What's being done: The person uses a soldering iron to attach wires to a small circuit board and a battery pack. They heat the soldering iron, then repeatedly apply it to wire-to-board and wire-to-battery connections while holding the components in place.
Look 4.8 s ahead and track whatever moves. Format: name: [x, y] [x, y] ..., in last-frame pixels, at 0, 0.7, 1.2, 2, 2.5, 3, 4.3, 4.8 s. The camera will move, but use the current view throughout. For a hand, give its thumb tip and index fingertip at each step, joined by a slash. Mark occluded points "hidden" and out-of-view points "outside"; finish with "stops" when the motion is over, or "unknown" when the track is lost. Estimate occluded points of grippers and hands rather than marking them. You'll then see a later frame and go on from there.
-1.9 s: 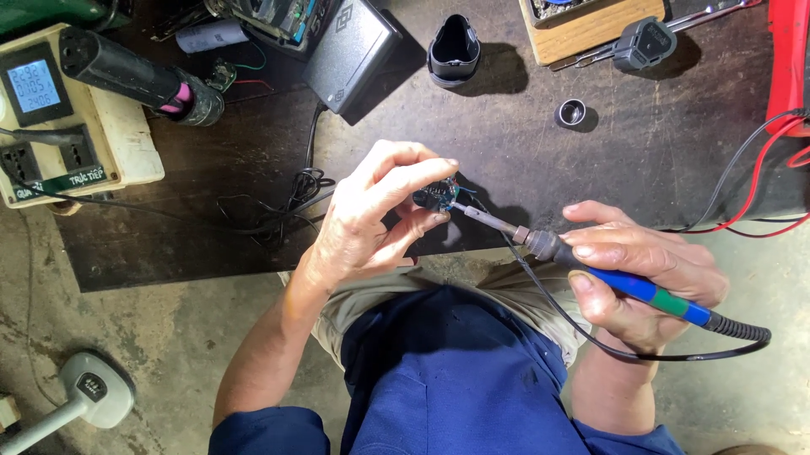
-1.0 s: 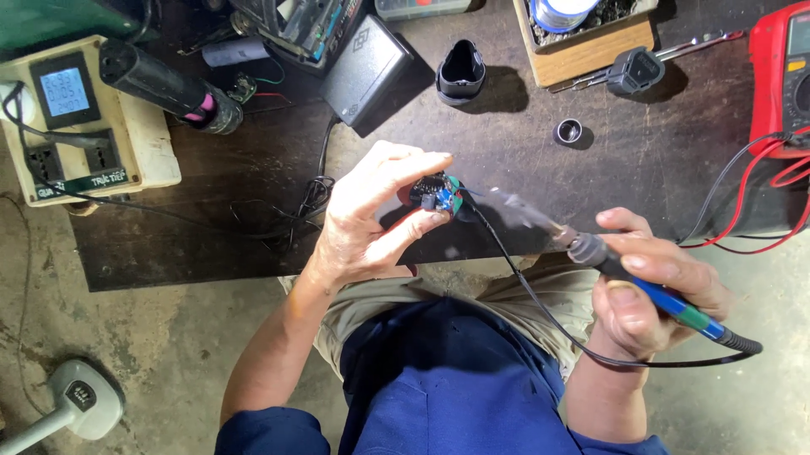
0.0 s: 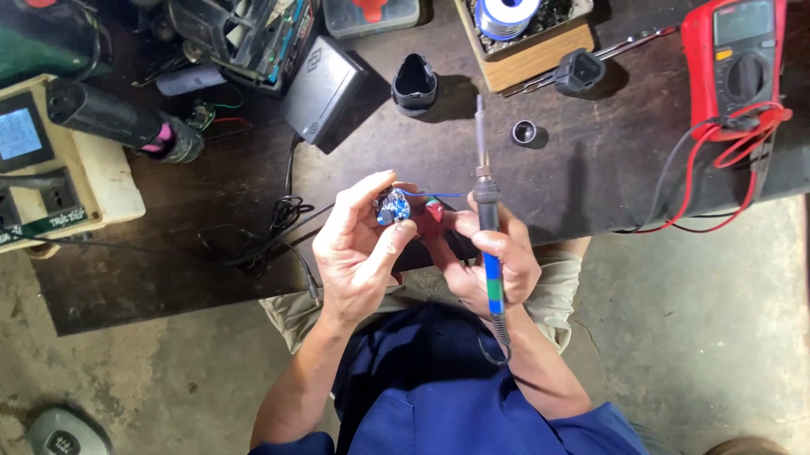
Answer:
blue-handled soldering iron: [487, 217] [686, 165] [673, 199] [510, 257] [522, 254] [507, 241] [492, 255] [491, 256]
small blue circuit board with wires: [391, 206] [439, 176] [379, 237] [407, 183] [392, 211] [398, 199] [402, 206] [403, 206]
green and red battery pack: [432, 217] [602, 148] [607, 159] stops
left hand: [406, 223]/[387, 173] [451, 192]/[441, 148] [376, 250]/[370, 216] [415, 200]/[399, 153] [373, 206]/[395, 206] [373, 181]/[384, 175] [404, 226]/[404, 192] [404, 225]/[405, 190]
right hand: [429, 229]/[473, 239] [610, 167]/[673, 173] [611, 191]/[660, 204] [518, 281]/[514, 261] [541, 268]/[527, 250] [524, 257]/[514, 238] [499, 273]/[495, 254] [497, 277]/[496, 261]

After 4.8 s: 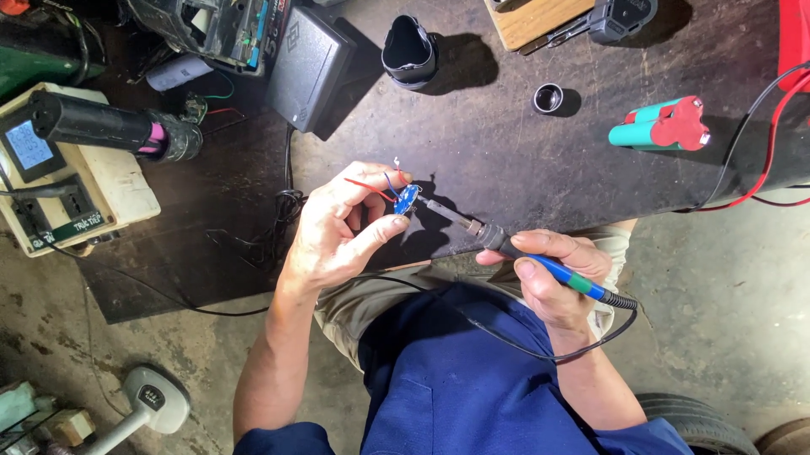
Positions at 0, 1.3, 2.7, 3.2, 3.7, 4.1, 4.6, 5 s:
blue-handled soldering iron: [511, 248] [511, 248] [571, 260] [566, 262] [562, 252] [562, 245] stops
small blue circuit board with wires: [406, 200] [410, 207] [403, 197] [389, 203] [381, 203] [360, 205] stops
left hand: [407, 220]/[407, 181] [413, 229]/[413, 193] [402, 214]/[394, 183] [392, 214]/[376, 191] [380, 218]/[359, 175] [396, 234]/[335, 212] [377, 233]/[318, 179] [366, 215]/[341, 198]
right hand: [518, 273]/[517, 254] [518, 270]/[513, 254] [585, 280]/[578, 258] [578, 278]/[575, 255] [571, 265]/[569, 242] [573, 260]/[571, 235] stops

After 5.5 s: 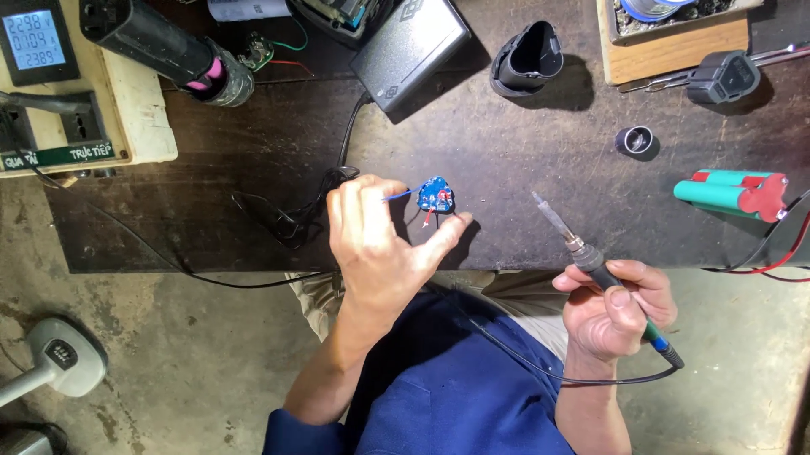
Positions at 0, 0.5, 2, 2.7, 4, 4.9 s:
blue-handled soldering iron: [601, 274] [604, 285] [558, 280] [550, 293] [550, 292] [614, 301]
small blue circuit board with wires: [435, 196] [449, 216] [453, 215] [463, 239] [462, 237] [456, 211]
left hand: [468, 210]/[400, 194] [446, 238]/[446, 205] [437, 240]/[454, 202] [458, 257]/[470, 217] [456, 257]/[468, 221] [451, 219]/[443, 184]
right hand: [613, 289]/[611, 265] [616, 301]/[614, 270] [572, 303]/[563, 276] [560, 310]/[553, 286] [562, 311]/[552, 285] [628, 319]/[618, 288]

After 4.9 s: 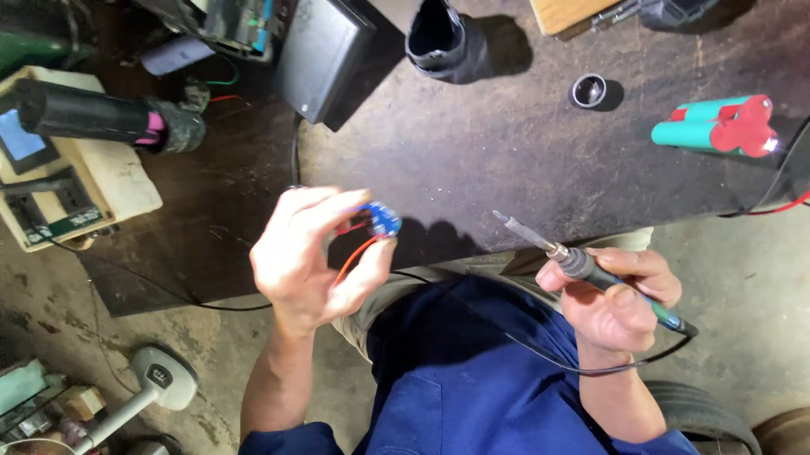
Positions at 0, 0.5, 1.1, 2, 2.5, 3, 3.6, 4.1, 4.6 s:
blue-handled soldering iron: [599, 276] [591, 279] [574, 258] [571, 255] [574, 254] [575, 254] [573, 254] [549, 258] [547, 253]
small blue circuit board with wires: [382, 220] [396, 210] [390, 210] [382, 210] [383, 213] [382, 216] [380, 215] [386, 208] [382, 206]
left hand: [384, 228]/[364, 196] [402, 223]/[377, 201] [406, 232]/[365, 200] [395, 225]/[338, 205] [397, 235]/[342, 220] [395, 239]/[342, 225] [393, 237]/[334, 212] [395, 226]/[367, 219] [388, 220]/[368, 211]
right hand: [618, 292]/[600, 260] [609, 294]/[595, 264] [587, 272]/[583, 244] [583, 269]/[579, 240] [586, 266]/[580, 240] [587, 268]/[580, 239] [586, 267]/[579, 239] [558, 269]/[551, 246] [552, 267]/[548, 243]

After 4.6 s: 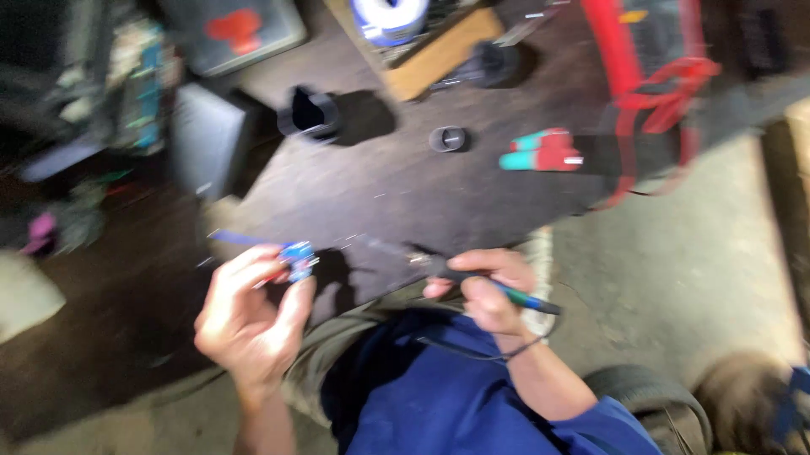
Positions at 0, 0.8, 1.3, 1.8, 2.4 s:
blue-handled soldering iron: [456, 273] [473, 267] [474, 269] [470, 265] [450, 273]
small blue circuit board with wires: [297, 260] [280, 251] [281, 250] [260, 246] [277, 221]
left hand: [306, 272]/[283, 267] [258, 268]/[264, 257] [259, 265]/[264, 259] [250, 257]/[241, 254] [266, 244]/[259, 226]
right hand: [463, 285]/[455, 265] [485, 276]/[476, 252] [484, 277]/[475, 252] [486, 277]/[474, 256] [447, 289]/[456, 270]

